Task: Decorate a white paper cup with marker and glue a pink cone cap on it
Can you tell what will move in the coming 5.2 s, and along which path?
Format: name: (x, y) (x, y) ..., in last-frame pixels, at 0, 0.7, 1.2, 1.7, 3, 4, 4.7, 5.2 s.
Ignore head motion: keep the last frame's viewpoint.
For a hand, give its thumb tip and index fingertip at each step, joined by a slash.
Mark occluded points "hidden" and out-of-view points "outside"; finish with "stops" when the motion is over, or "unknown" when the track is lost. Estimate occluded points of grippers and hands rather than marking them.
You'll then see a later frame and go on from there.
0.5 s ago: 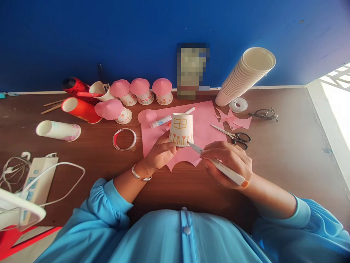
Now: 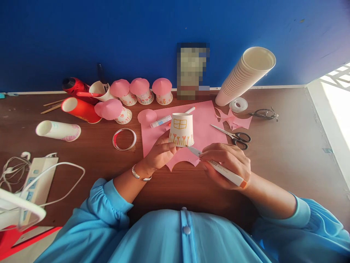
white marker with orange end: (219, 168) (219, 165) (221, 166) (227, 163) (221, 166) (214, 168) stops
right hand: (204, 160)/(200, 160) (204, 158)/(202, 157) (205, 158)/(202, 157) (212, 161)/(203, 157) (208, 168)/(196, 152) (201, 161)/(197, 158) (206, 160)/(200, 156) (204, 161)/(199, 158)

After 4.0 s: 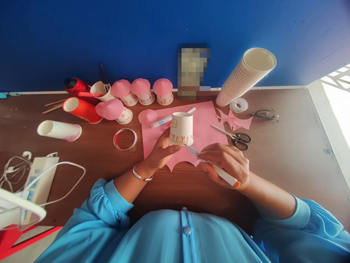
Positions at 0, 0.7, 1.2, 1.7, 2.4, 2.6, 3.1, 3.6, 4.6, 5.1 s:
white paper cup with drawn windows and flowers: (182, 129) (181, 129) (181, 129) (180, 129) (179, 129) (179, 129) (178, 129) (183, 136) (181, 129) (181, 130)
white marker with orange end: (215, 168) (217, 165) (217, 167) (216, 166) (216, 164) (216, 167) (218, 167) (215, 131) (220, 172) (215, 167)
left hand: (182, 145)/(184, 129) (179, 144)/(183, 130) (178, 144)/(183, 131) (178, 144)/(184, 130) (174, 142)/(185, 126) (173, 142)/(183, 127) (173, 142)/(182, 123) (173, 146)/(190, 136) (177, 144)/(183, 129) (179, 145)/(184, 130)
right hand: (201, 161)/(198, 158) (206, 160)/(201, 156) (205, 161)/(200, 159) (204, 160)/(200, 159) (205, 161)/(201, 157) (205, 162)/(201, 159) (206, 162)/(201, 159) (190, 154)/(205, 128) (202, 166)/(197, 160) (202, 160)/(198, 157)

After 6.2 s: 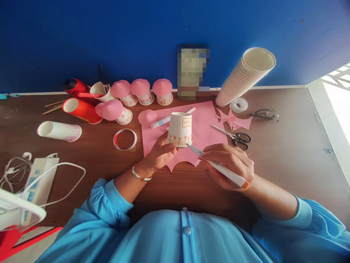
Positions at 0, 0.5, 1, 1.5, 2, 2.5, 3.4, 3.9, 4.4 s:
white paper cup with drawn windows and flowers: (180, 129) (180, 131) (180, 131) (180, 130) (178, 130) (177, 130) (185, 135) (181, 130) (180, 132)
white marker with orange end: (219, 167) (219, 167) (219, 168) (219, 170) (218, 165) (224, 166) (215, 130) (215, 124) (215, 125)
left hand: (175, 144)/(183, 130) (175, 144)/(187, 131) (175, 144)/(186, 131) (174, 144)/(184, 131) (174, 143)/(185, 126) (171, 143)/(181, 124) (183, 151)/(185, 129) (169, 137)/(187, 130) (180, 148)/(183, 129)
right hand: (204, 159)/(200, 158) (205, 160)/(201, 158) (206, 160)/(200, 158) (205, 162)/(199, 159) (204, 157)/(201, 155) (210, 160)/(202, 159) (193, 148)/(199, 131) (191, 147)/(203, 120) (195, 141)/(202, 125)

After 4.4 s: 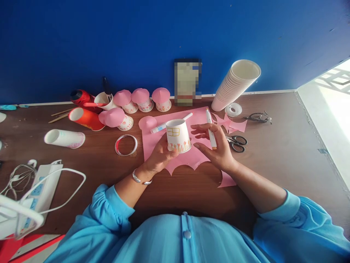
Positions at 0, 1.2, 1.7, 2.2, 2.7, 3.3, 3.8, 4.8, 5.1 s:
white paper cup with drawn windows and flowers: (178, 136) (184, 150) stops
white marker with orange end: (211, 129) (223, 134) (250, 182) hidden hidden hidden (204, 137) (191, 130) (191, 130)
orange marker cap: hidden (162, 143) (162, 143) (167, 156) (176, 177) (179, 185) (183, 128) (179, 128) (179, 128)
glue tube with blue label: (159, 129) (159, 129) (159, 129) (159, 129) (159, 129) (159, 129) (159, 129) (162, 124) (178, 137)
left hand: (178, 152)/(181, 133) (155, 161)/(149, 150) (155, 167)/(154, 166) (163, 142)/(163, 143) (179, 186)/(175, 178) (180, 190)/(181, 187) (176, 150)/(170, 134) (160, 128)/(160, 124) (175, 141)/(177, 135)
right hand: (193, 145)/(198, 129) (206, 135)/(200, 120) (216, 149)/(210, 134) (224, 195)/(221, 189) (216, 200)/(220, 195) (203, 196)/(205, 192) (202, 127)/(196, 126) (198, 127)/(193, 126) (188, 141)/(184, 122)

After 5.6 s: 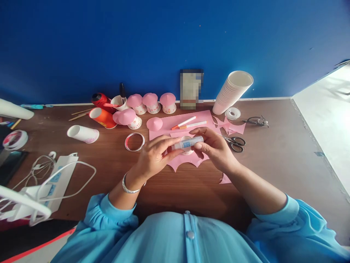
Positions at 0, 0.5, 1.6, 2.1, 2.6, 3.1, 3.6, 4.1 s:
white paper cup with drawn windows and flowers: (186, 151) (186, 151) (186, 145) (179, 140) (178, 139) (180, 141) (181, 143) (183, 147)
glue tube with blue label: (188, 142) (210, 157) (212, 135) (212, 134) (206, 128) (199, 138) (195, 141) (195, 141)
left hand: (184, 150)/(183, 140) (170, 161)/(172, 153) (191, 158)/(188, 134) (189, 150)/(184, 138) (188, 148)/(181, 133) (192, 150)/(183, 134) (192, 151)/(184, 137) (190, 150)/(187, 140)
right hand: (194, 144)/(190, 137) (211, 160)/(210, 152) (215, 129)/(208, 134) (214, 129)/(209, 133) (204, 127)/(202, 129) (190, 142)/(192, 137) (188, 145)/(189, 142) (188, 144)/(189, 142)

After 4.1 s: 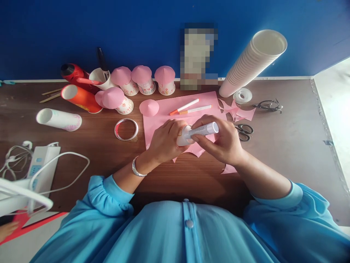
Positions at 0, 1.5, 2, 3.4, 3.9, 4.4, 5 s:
white paper cup with drawn windows and flowers: (184, 136) (186, 137) (182, 133) (179, 126) (181, 128) (178, 126) (178, 125)
glue tube with blue label: (201, 131) (209, 120) (209, 121) (217, 112) (216, 120) (211, 124) (205, 135)
left hand: (192, 140)/(188, 128) (188, 138)/(187, 127) (190, 137)/(182, 123) (185, 134)/(179, 114) (190, 137)/(181, 116) (190, 136)/(175, 115) (182, 131)/(177, 114)
right hand: (191, 135)/(193, 132) (199, 124)/(201, 123) (200, 125)/(201, 124) (212, 114)/(215, 112) (206, 123)/(211, 119) (198, 129)/(204, 122) (194, 136)/(200, 135)

